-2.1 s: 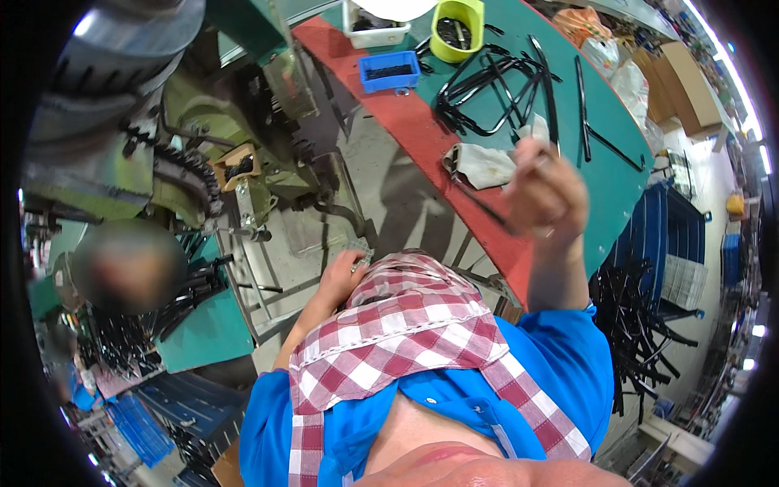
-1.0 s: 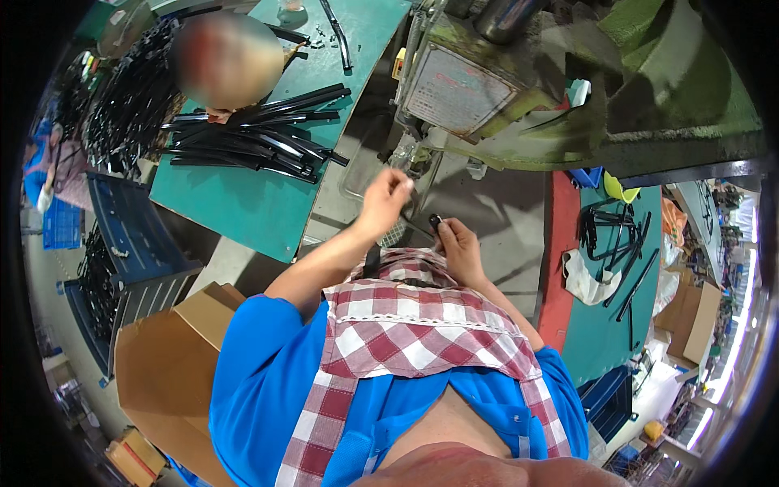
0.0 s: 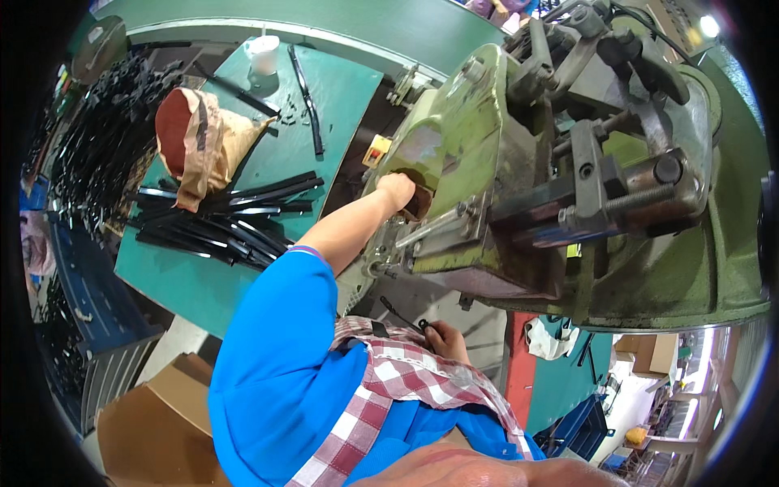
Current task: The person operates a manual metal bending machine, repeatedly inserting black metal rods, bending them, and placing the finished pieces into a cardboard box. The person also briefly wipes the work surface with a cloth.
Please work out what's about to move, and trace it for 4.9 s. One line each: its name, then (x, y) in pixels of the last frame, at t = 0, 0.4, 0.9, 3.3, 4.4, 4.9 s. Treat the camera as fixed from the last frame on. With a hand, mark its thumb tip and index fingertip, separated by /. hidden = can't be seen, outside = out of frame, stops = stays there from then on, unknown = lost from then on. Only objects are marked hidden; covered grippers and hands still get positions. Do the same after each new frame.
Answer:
bent black metal bracket: (403, 318) (417, 313) (403, 327) (391, 290) (379, 289) (362, 293)
left hand: (403, 193)/(401, 193) (397, 188)/(395, 190) (400, 191)/(398, 192) (398, 262)/(396, 260) (299, 257)/(297, 249) (253, 262)/(254, 258)
right hand: (428, 330)/(427, 332) (437, 328)/(435, 330) (424, 341)/(422, 340) (406, 269)/(403, 273) (396, 282)/(395, 280) (407, 297)/(409, 292)

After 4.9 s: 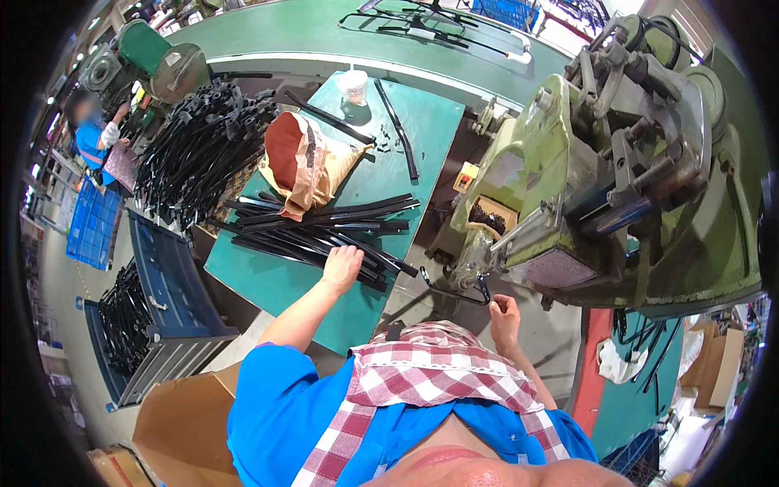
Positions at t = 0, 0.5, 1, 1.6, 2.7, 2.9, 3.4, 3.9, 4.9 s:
bent black metal bracket: (454, 295) (471, 295) stops
long curved black metal tube: hidden (320, 272) (330, 275) (417, 300) (471, 309) (473, 312) (473, 317) (482, 301) (496, 276)
left hand: (357, 263)/(359, 260) (372, 293)/(375, 273) (366, 293)/(370, 284) (436, 317)/(431, 303) (457, 313)/(446, 297) (458, 316)/(452, 304) (460, 316)/(449, 312) (477, 300)/(472, 297) (492, 277)/(480, 270)
right hand: (492, 303)/(494, 300) (468, 338)/(468, 336) (461, 336)/(463, 329) (482, 338)/(491, 328) (538, 318)/(550, 305) (543, 323)/(555, 309) (543, 323)/(556, 309) (547, 312)/(560, 298) (544, 302)/(555, 287)

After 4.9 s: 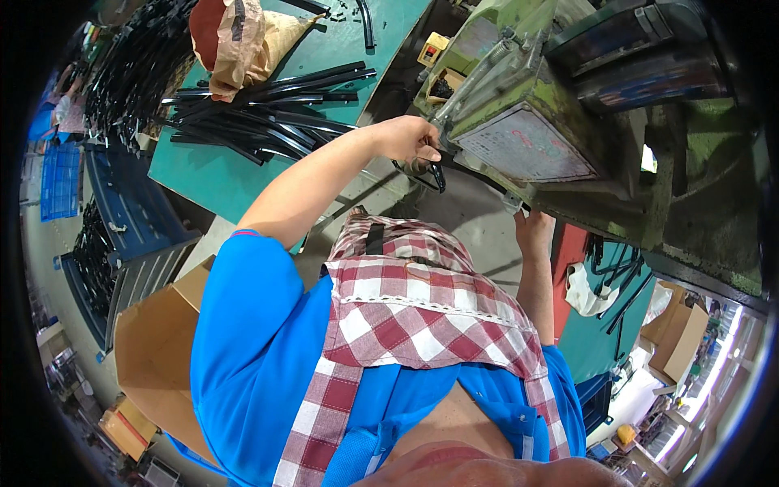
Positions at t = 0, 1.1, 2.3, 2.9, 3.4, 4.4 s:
bent black metal bracket: (421, 181) (425, 180) hidden (417, 164) stops
long curved black metal tube: (448, 161) (410, 160) (407, 144) (412, 151) (411, 153) (399, 140)
left hand: (443, 162)/(430, 152) (409, 160)/(397, 164) (453, 86)/(451, 89) (456, 85)/(455, 84) (408, 120)/(409, 114) (393, 122)/(394, 117)
right hand: (511, 205)/(528, 190) (445, 178)/(452, 169) (436, 165)/(445, 159) (440, 170)/(446, 164) (445, 174)/(457, 165) (442, 171)/(453, 157)

